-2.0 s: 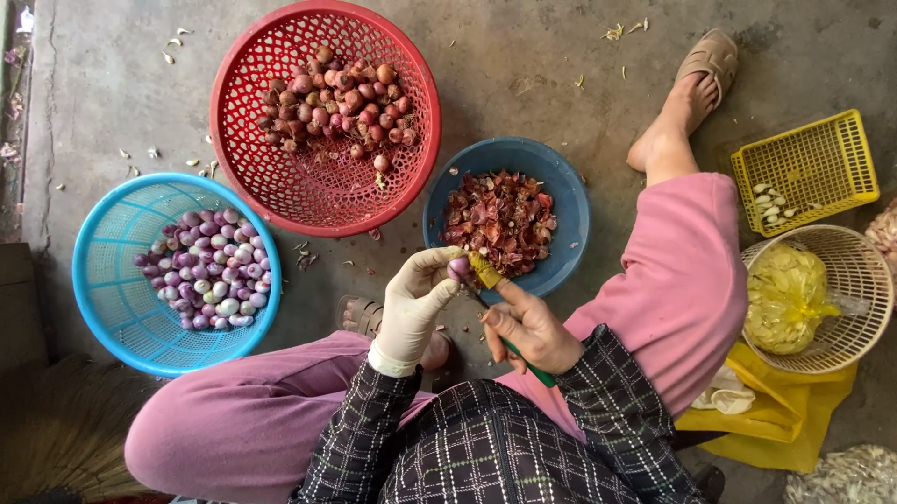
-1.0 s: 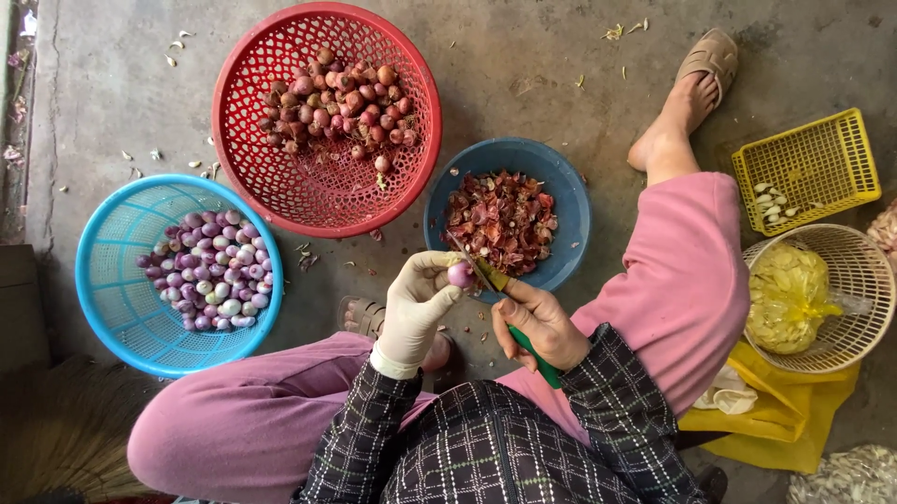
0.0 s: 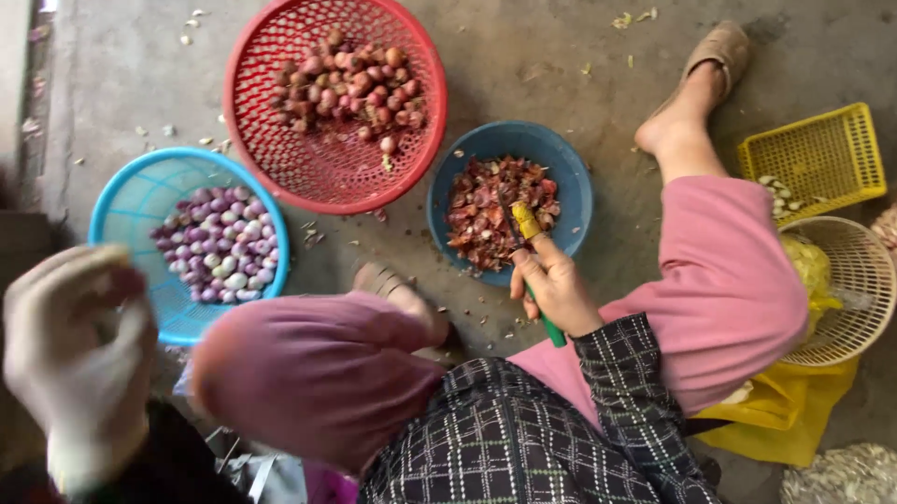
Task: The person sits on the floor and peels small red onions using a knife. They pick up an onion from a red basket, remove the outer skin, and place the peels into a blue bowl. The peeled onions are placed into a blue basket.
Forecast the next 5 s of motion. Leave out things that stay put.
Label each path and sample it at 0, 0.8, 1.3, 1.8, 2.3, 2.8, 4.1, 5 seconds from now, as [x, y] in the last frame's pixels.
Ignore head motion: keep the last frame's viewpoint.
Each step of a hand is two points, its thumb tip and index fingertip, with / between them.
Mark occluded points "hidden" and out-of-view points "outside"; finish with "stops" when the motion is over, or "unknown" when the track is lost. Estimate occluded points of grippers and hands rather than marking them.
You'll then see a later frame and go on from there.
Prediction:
green-handled knife: [530, 277] [526, 282] [500, 263] [502, 268] [518, 282] [506, 287] [519, 286] [518, 285]
small pale pink onion: [388, 144] [449, 177] [486, 197] [487, 209] [492, 205] [488, 211] [477, 213] hidden
left hand: [157, 293]/[129, 258] [401, 179]/[403, 172] [486, 241]/[479, 215] [489, 254]/[479, 232] [490, 242]/[490, 218] [486, 246]/[483, 223] [471, 234]/[473, 216] [322, 223]/[323, 216]
right hand: [518, 258]/[515, 221] [520, 268]/[523, 248] [499, 264]/[497, 233] [499, 266]/[498, 240] [513, 255]/[506, 231] [502, 273]/[496, 236] [518, 261]/[511, 232] [513, 261]/[516, 235]

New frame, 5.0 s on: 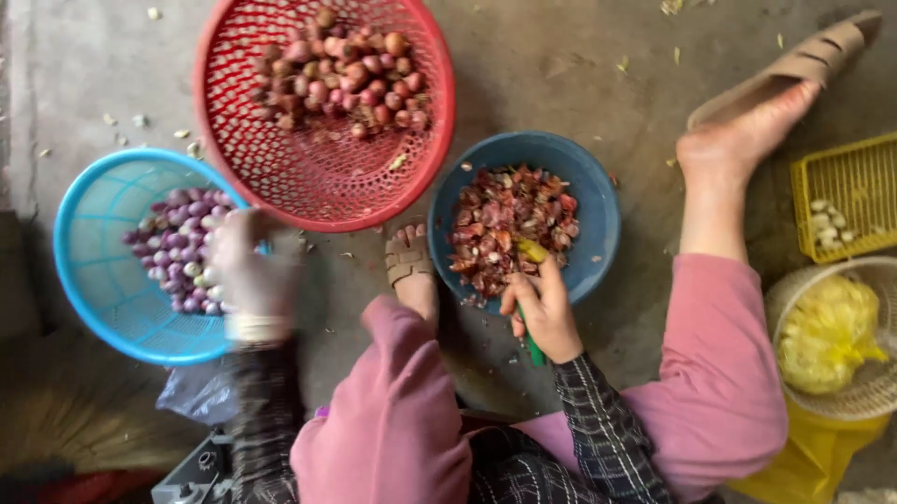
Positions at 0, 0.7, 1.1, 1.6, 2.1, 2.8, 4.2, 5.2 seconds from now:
green-handled knife: [521, 301] [511, 299] [469, 288] [469, 290] [479, 293] [477, 296] [491, 295] [500, 289]
small red onion: [359, 130] [405, 202] [436, 249] [433, 253] [449, 252] [450, 251] [464, 263] [449, 256]
left hand: [290, 233]/[289, 228] [378, 151]/[374, 137] [446, 264]/[440, 227] [450, 269]/[438, 238] [450, 262]/[449, 235] [452, 262]/[449, 233] [457, 267]/[459, 250] [455, 264]/[457, 232]
right hand: [516, 275]/[520, 241] [503, 272]/[508, 236] [466, 294]/[464, 255] [463, 298]/[465, 257] [482, 286]/[469, 247] [475, 293]/[474, 245] [494, 290]/[478, 251] [502, 278]/[487, 240]

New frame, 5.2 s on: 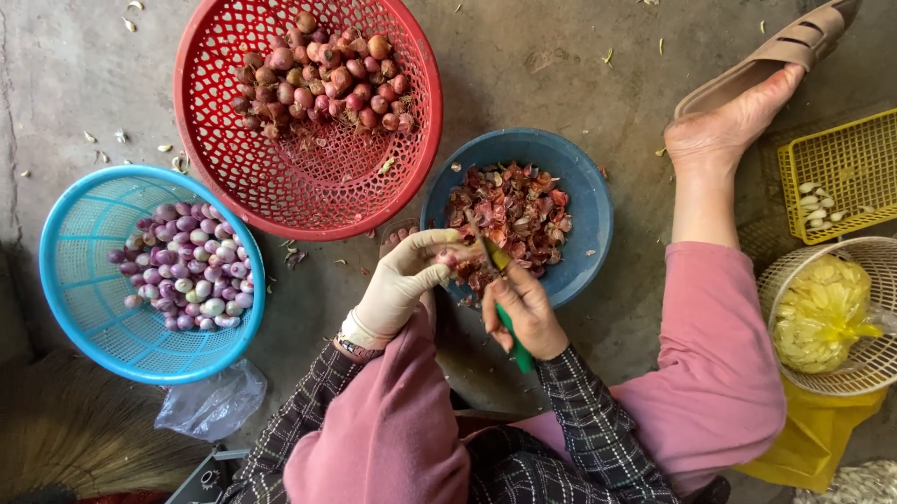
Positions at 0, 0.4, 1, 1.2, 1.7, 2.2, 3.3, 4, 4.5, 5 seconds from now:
green-handled knife: [498, 291] [510, 300] [481, 310] [478, 300] [480, 297] [484, 318] [482, 316] [484, 299] [493, 317] [490, 306]
small red onion: [447, 259] [449, 253] [453, 260] [460, 271] [452, 266] [456, 261] [462, 266] stops
left hand: [453, 267]/[453, 235] [449, 262]/[450, 233] [453, 274]/[447, 243] [458, 278]/[458, 257] [463, 281]/[448, 252] [455, 269]/[455, 245] [458, 276]/[456, 256] [462, 280]/[453, 256] [462, 278]/[460, 252] [460, 279]/[459, 249]
right hand: [499, 280]/[483, 243] [510, 270]/[496, 237] [483, 297]/[472, 253] [482, 297]/[473, 251] [476, 300]/[471, 267] [486, 300]/[474, 252] [485, 303]/[471, 257] [481, 304]/[472, 266] [490, 301]/[477, 260] [492, 297]/[472, 272]

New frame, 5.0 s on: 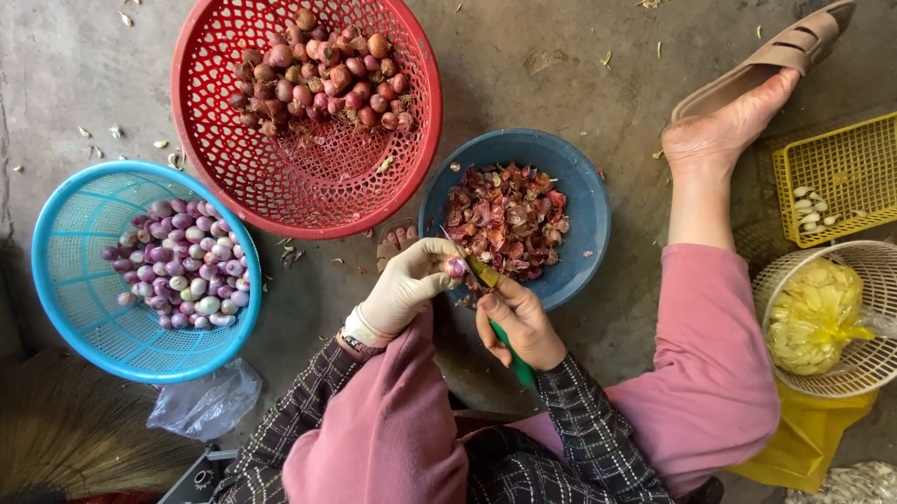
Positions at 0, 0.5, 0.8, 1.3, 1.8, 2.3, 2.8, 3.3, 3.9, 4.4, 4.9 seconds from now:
green-handled knife: [486, 305] [507, 301] [477, 301] [478, 303] [487, 306] [496, 292] [495, 292] [490, 313] [495, 290] [490, 313] [501, 301]
right hand: [489, 297]/[468, 271] [504, 278]/[489, 245] [478, 300]/[470, 257] [482, 299]/[464, 264] [487, 293]/[467, 276] [496, 282]/[472, 261] [497, 287]/[479, 255] [487, 299]/[472, 257] [499, 290]/[479, 260] [490, 296]/[472, 263] [496, 287]/[480, 258]

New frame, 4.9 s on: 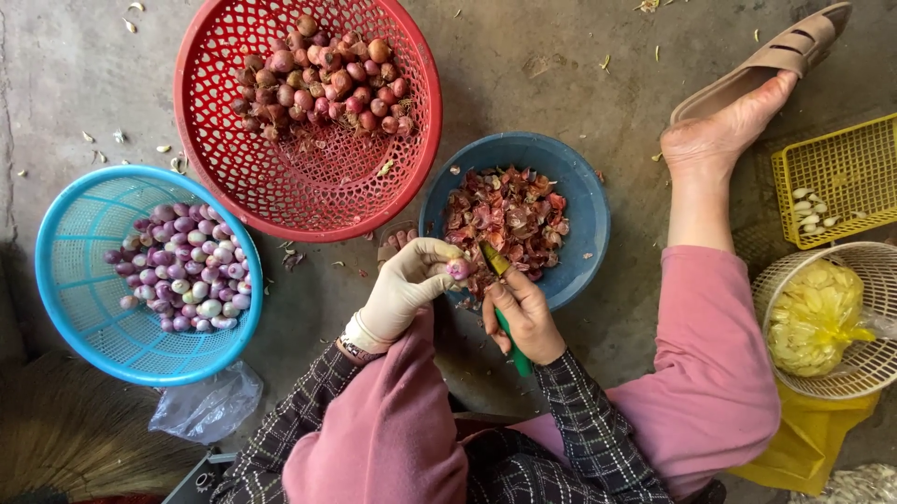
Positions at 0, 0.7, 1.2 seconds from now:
green-handled knife: [500, 301] [481, 301] [485, 309]
right hand: [496, 287]/[480, 258] [481, 303]/[468, 268] [482, 303]/[474, 258]

